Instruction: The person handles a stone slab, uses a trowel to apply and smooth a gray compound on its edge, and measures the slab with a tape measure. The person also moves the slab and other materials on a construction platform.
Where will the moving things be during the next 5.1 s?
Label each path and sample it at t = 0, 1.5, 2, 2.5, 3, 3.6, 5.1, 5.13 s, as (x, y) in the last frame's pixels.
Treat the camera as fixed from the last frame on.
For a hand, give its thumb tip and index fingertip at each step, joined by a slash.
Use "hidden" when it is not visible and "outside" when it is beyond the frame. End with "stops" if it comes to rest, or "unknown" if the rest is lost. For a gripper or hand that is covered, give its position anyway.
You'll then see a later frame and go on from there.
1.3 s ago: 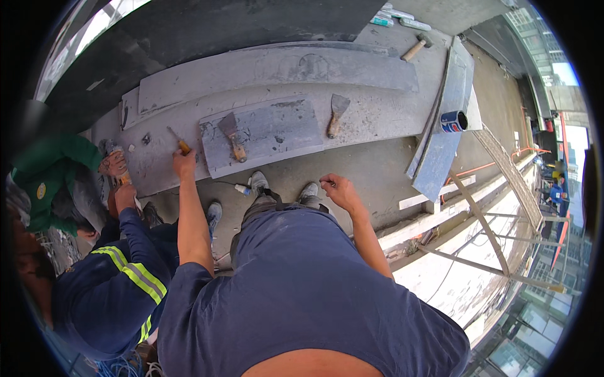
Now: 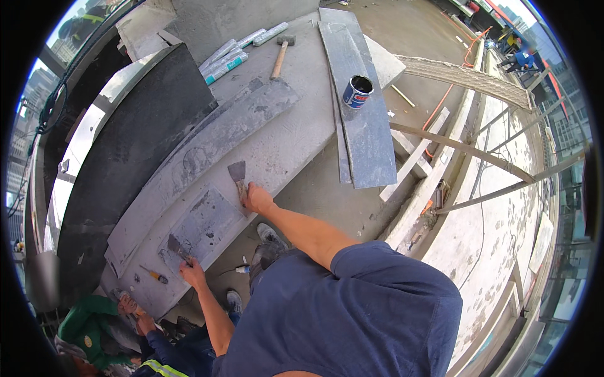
wooden-handled putty knife: (180, 252) (370, 139) (374, 129) (371, 136) stops
wooden-handled putty knife: (240, 181) (375, 132) hidden hidden hidden hidden hidden hidden
left hand: (193, 258)/(182, 262) (321, 179)/(316, 172) (292, 212)/(284, 211) (290, 270)/(285, 269) (360, 319)/(360, 316) (339, 300)/(339, 297) (352, 364)/(351, 366) (351, 363)/(350, 365)
right hand: (244, 198)/(251, 190) (371, 141)/(371, 147) (375, 127)/(381, 130) (290, 178)/(293, 179) (263, 277)/(266, 274) (227, 305)/(232, 300) (296, 334)/(297, 332) (295, 334)/(296, 331)

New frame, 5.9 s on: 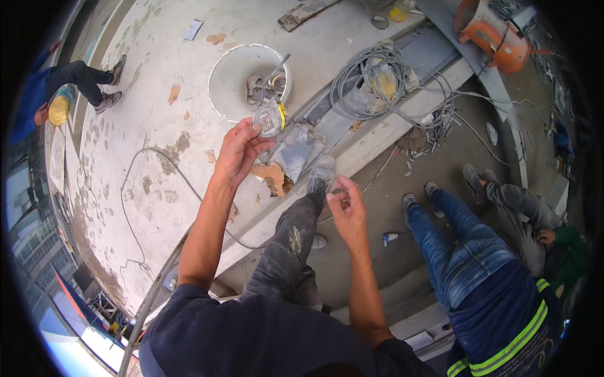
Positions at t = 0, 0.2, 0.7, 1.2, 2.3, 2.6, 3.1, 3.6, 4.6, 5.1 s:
yellow tape measure: (270, 118) (349, 237) (361, 354) outside (321, 373) outside outside outside outside outside
left hand: (256, 126)/(265, 118) (328, 244)/(342, 231) (361, 352)/(359, 345) (338, 341)/(345, 339) (348, 375)/(345, 369) outside outside outside outside outside
right hand: (331, 201)/(339, 183) (335, 255)/(358, 223) (351, 356)/(374, 351) (364, 370)/(377, 363) (316, 371)/(328, 365) (307, 373)/(309, 370) (269, 354)/(269, 351) outside outside outside

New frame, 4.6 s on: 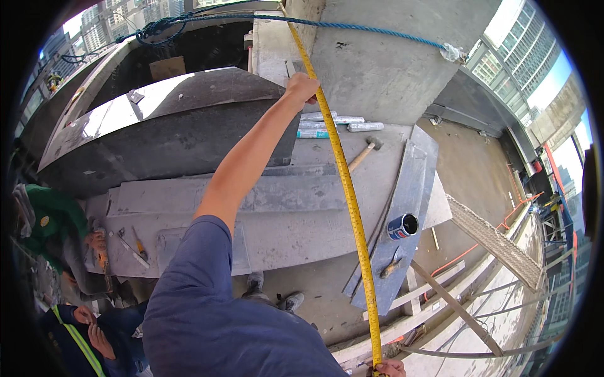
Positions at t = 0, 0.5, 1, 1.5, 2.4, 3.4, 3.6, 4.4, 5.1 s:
yellow tape measure: (378, 372) (384, 338) (378, 354) (368, 355) (327, 303) (307, 290) (308, 290) (304, 289) (303, 291)
left hand: (317, 84)/(318, 89) (334, 137)/(336, 135) (303, 76)/(306, 77) (295, 72)/(297, 73) (283, 61)/(285, 63) (275, 62)/(276, 61) (275, 64)/(276, 63) (271, 61)/(274, 63) (268, 63)/(272, 64)
right hand: (381, 365)/(373, 365) (379, 319)/(367, 317) (379, 335)/(369, 327) (372, 341)/(362, 340) (325, 274)/(311, 274) (310, 270)/(299, 271) (309, 269)/(298, 269) stops

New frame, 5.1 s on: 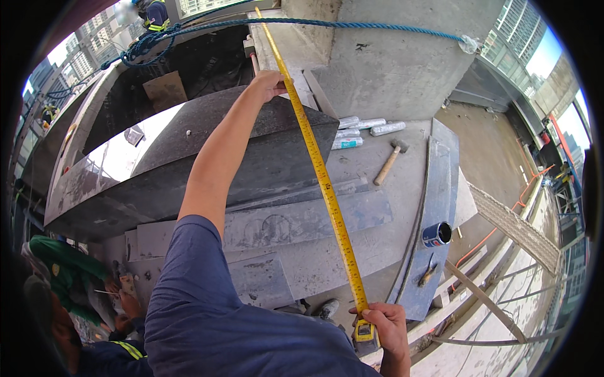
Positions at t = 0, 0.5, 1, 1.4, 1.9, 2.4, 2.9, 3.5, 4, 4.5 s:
yellow tape measure: (365, 335) (372, 328) (377, 326) (376, 325) (364, 323) (371, 347) (420, 375) outside outside (453, 356)
left hand: (284, 75)/(287, 76) (288, 79)/(291, 78) (290, 80)/(292, 79) (290, 81)/(293, 79) (283, 75)/(284, 75) (286, 67)/(288, 71) (352, 111)/(353, 118) (449, 109)/(440, 106) (397, 93)/(394, 91) (391, 104)/(385, 90)
right hand: (367, 313)/(355, 312) (374, 307)/(365, 307) (379, 305)/(370, 306) (379, 304)/(370, 306) (377, 306)/(367, 305) (384, 337)/(375, 335) (409, 364)/(402, 363) (417, 376)/(409, 374) (423, 375)/outside (424, 362)/(419, 363)

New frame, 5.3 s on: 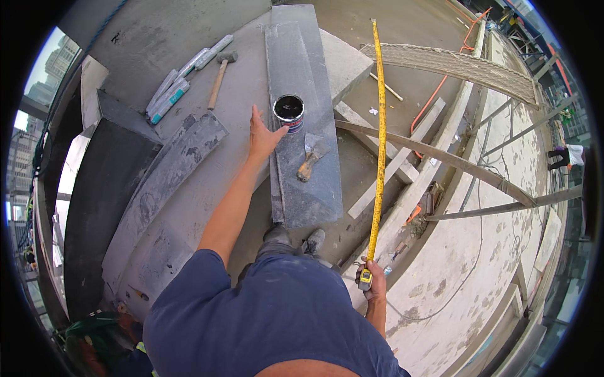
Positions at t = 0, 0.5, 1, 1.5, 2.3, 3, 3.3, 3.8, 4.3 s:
yellow tape measure: (365, 279) (368, 261) (348, 235) (338, 218) (347, 215) (322, 218) (295, 206) (243, 182) (241, 144)
long gray stone slab: (302, 123) (302, 123) (302, 123) (302, 123) (301, 138) (296, 127) (295, 123) stops
open blue can: (289, 113) (290, 112) (215, 67) (191, 83) stops
left hand: (287, 128)/(253, 104) (297, 130)/(276, 99) (229, 78)/(206, 71) (209, 91)/(192, 94) (287, 228)/(282, 224) (268, 219)/(265, 223) (266, 218)/(264, 220) (265, 220)/(267, 219) (263, 218)/(269, 217)
right hand: (370, 261)/(362, 258) (376, 242)/(368, 240) (359, 217)/(352, 216) (347, 201)/(341, 201) (348, 196)/(342, 198) (328, 198)/(321, 199) (296, 185)/(290, 188) (240, 157)/(240, 163) (261, 153)/(272, 136)

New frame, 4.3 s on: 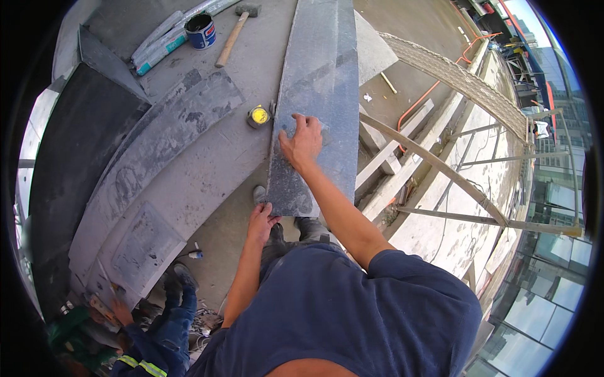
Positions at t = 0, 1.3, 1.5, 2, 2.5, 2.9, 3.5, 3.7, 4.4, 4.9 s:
long gray stone slab: (316, 99) (310, 115) (306, 109) (323, 127) (333, 140) (312, 148) (333, 233) (328, 277) (280, 330) (299, 311)
left hand: (269, 203)/(273, 202) (264, 194)/(267, 195) (262, 182)/(263, 181) (311, 210)/(308, 212) (325, 154)/(326, 157) (308, 73)/(307, 78) (361, 183)/(358, 187) (370, 249)/(364, 252) (299, 300)/(291, 305) (319, 280)/(312, 283)
right hand: (283, 133)/(299, 116) (297, 181)/(308, 164) (309, 202)/(319, 192) (360, 225)/(349, 216) (385, 245)/(369, 235) (375, 249)/(361, 242) (346, 332)/(336, 327) (311, 362)/(304, 357) outside (282, 372)/(274, 370)

